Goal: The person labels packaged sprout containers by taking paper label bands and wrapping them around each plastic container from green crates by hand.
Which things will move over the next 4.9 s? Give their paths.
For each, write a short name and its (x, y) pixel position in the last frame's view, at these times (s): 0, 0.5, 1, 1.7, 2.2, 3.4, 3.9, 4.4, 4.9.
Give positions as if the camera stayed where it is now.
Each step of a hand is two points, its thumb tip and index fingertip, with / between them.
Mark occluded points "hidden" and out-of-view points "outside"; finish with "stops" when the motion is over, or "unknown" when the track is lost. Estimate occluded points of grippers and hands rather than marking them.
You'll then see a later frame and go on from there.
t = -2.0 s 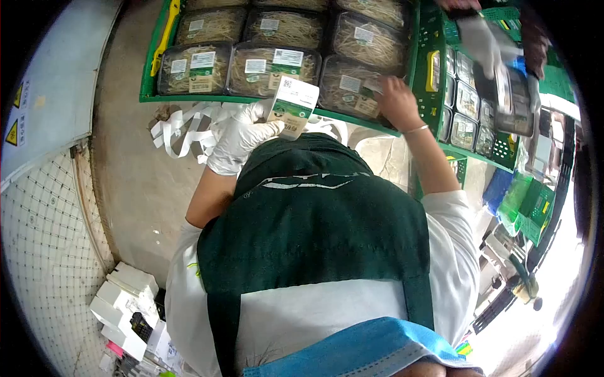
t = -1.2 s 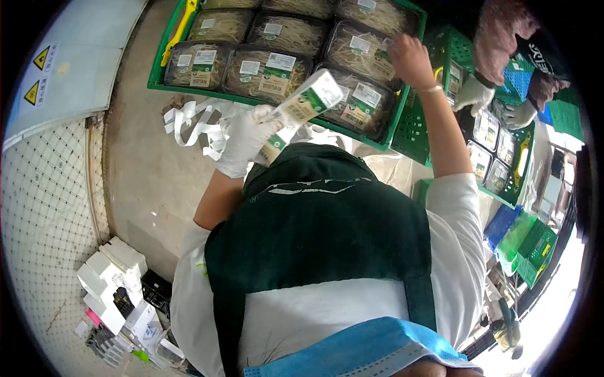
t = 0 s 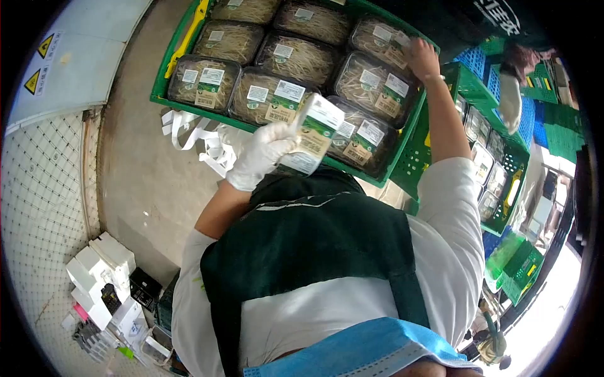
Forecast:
strip of paper labels: (313, 134) (253, 129) (245, 158) (144, 151) (159, 140) (161, 123) (167, 107) (173, 96) (225, 82)
green and tan paper label: hidden hidden hidden hidden hidden hidden (215, 13) (255, 9) (255, 9)
left hand: (297, 142)/(298, 140) (240, 138)/(245, 131) (229, 158)/(235, 149) (141, 161)/(144, 154) (154, 133)/(159, 132) (155, 115)/(158, 103) (164, 101)/(168, 99) (168, 93)/(174, 85) (220, 89)/(222, 86)
right hand: (404, 48)/(412, 37) (395, 98)/(408, 78) (257, 149)/(260, 134) (207, 79)/(211, 66) (163, 128)/(163, 115) (166, 109)/(169, 93) (210, 4)/outside (254, 19)/(269, 2) (280, 24)/(283, 21)

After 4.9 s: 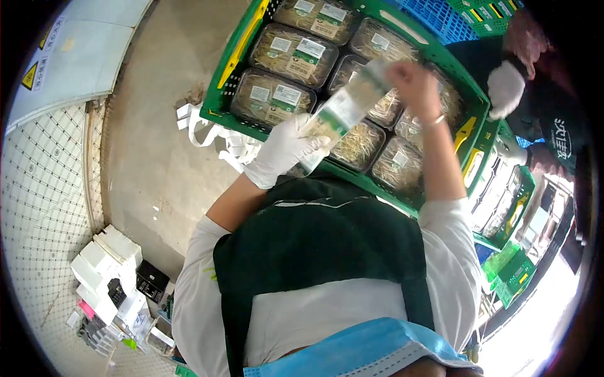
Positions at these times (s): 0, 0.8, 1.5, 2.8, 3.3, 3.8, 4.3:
strip of paper labels: (326, 127) (335, 170) (319, 189) (374, 222) (393, 220) (382, 204) (387, 216)
green and tan paper label: (370, 83) (400, 65) (400, 65) hidden hidden hidden hidden
left hand: (322, 135)/(319, 129) (334, 155)/(329, 158) (317, 187)/(320, 178) (370, 220)/(374, 208) (398, 219)/(386, 215) (382, 204)/(386, 191) (394, 206)/(391, 206)
right hand: (389, 73)/(390, 69) (348, 159)/(348, 149) (339, 182)/(342, 161) (382, 221)/(381, 211) (414, 207)/(416, 203) (421, 174)/(424, 161) (449, 167)/(451, 159)

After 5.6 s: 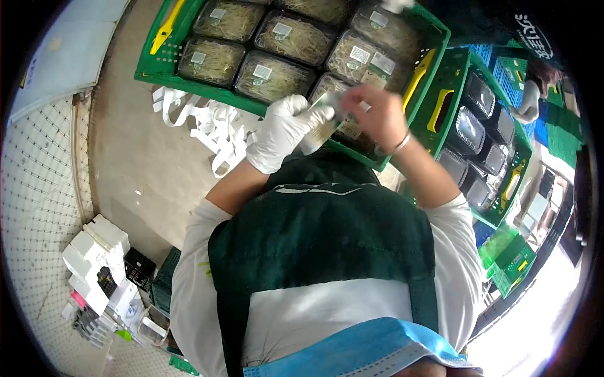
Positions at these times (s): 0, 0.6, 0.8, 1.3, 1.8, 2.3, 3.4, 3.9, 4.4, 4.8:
strip of paper labels: (321, 124) (238, 102) (182, 117) (139, 122) (151, 109) (147, 111) (157, 101) (153, 103) (165, 86) (181, 84)
green and tan paper label: hidden hidden hidden hidden hidden (202, 62) (215, 60) stops
green and tan paper label: hidden hidden hidden hidden hidden hidden (175, 67) (229, 19) (235, 22) (235, 22)
left hand: (322, 108)/(314, 116) (224, 115)/(228, 101) (176, 126)/(181, 107) (135, 119)/(138, 115) (145, 107)/(150, 99) (142, 108)/(147, 107) (158, 89)/(166, 87) (151, 103)/(157, 96) (161, 74)/(169, 70) (172, 91)/(174, 91)
right hand: (345, 104)/(345, 91) (301, 57)/(303, 42) (192, 107)/(195, 93) (139, 113)/(145, 102) (150, 103)/(159, 101) (195, 51)/(201, 42) (164, 75)/(172, 66) (228, 18)/(234, 0) (169, 84)/(173, 67) outside

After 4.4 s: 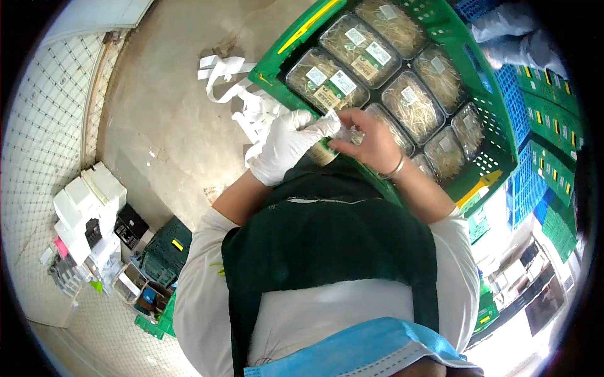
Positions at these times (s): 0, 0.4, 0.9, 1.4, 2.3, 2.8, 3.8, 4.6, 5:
strip of paper labels: (326, 141) (325, 130) (370, 146) (379, 145) (357, 159) (374, 172) (383, 185) (393, 173) (389, 167)
green and tan paper label: hidden hidden hidden hidden hidden hidden hidden (430, 190) (438, 199)
left hand: (331, 129)/(333, 120) (312, 134)/(311, 132) (370, 134)/(370, 127) (373, 150)/(372, 149) (350, 160)/(350, 155) (382, 166)/(381, 163) (395, 181)/(392, 173) (375, 175)/(378, 165) (365, 171)/(376, 164)
right hand: (333, 143)/(339, 119) (400, 30)/(413, 22) (385, 135)/(389, 127) (447, 88)/(463, 80) (421, 116)/(432, 107) (379, 179)/(381, 168) (397, 185)/(399, 176) (433, 185)/(439, 181) (445, 198)/(447, 191)

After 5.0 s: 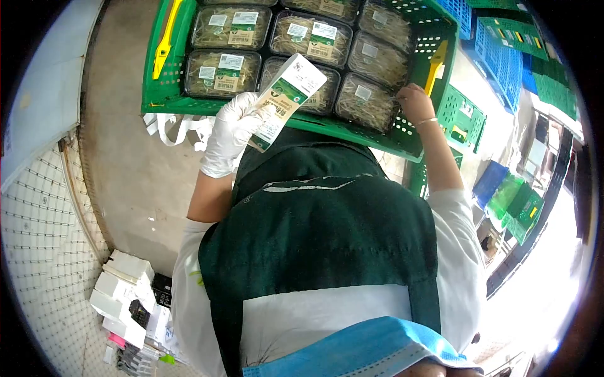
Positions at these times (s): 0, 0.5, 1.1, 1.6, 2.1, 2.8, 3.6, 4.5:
strip of paper labels: (285, 99) (277, 101) (287, 110) (292, 113) (296, 100) (315, 115) (317, 143) (373, 257)
green and tan paper label: (394, 106) (378, 105) stops
green and tan paper label: hidden hidden hidden hidden hidden hidden (393, 27) (473, 177)
left hand: (261, 118)/(268, 105) (258, 117)/(264, 107) (270, 121)/(274, 106) (283, 109)/(284, 102) (291, 106)/(295, 73) (312, 99)/(310, 100) (309, 155)/(308, 148) (379, 255)/(376, 248)
right hand: (402, 100)/(399, 92) (391, 103)/(394, 94) (318, 102)/(318, 87) (407, 55)/(410, 46) (325, 92)/(327, 73) (322, 105)/(321, 92) (401, 30)/(397, 13) (376, 252)/(376, 246)

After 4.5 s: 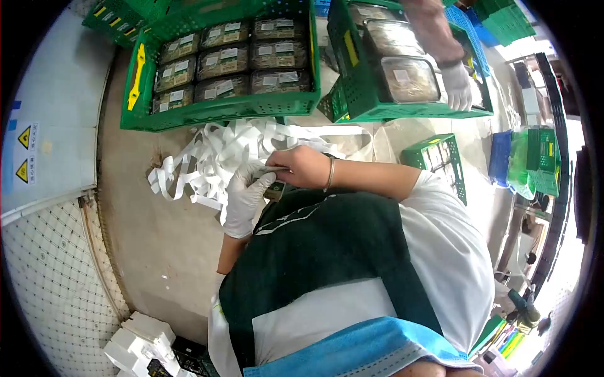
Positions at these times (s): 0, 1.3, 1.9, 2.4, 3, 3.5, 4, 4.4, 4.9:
strip of paper labels: (274, 184) (420, 124) (432, 87) (451, 90) (458, 83) (467, 95) (459, 107) (468, 111) (457, 132)
green and tan paper label: hidden hidden (427, 51) (404, 39) stops
left hand: (272, 174)/(269, 169) (420, 121)/(418, 116) (437, 93)/(429, 95) (448, 95)/(441, 87) (459, 89)/(456, 89) (466, 91)/(462, 80) (459, 109)/(456, 108) (468, 108)/(465, 97) (456, 130)/(452, 128)
right hand: (277, 179)/(271, 169) (421, 77)/(419, 64) (440, 39)/(437, 35) (460, 81)/(449, 71) (431, 24)/(430, 16) (468, 91)/(463, 85) (437, 55)/(438, 44) (470, 105)/(468, 98) (456, 86)/(456, 77)

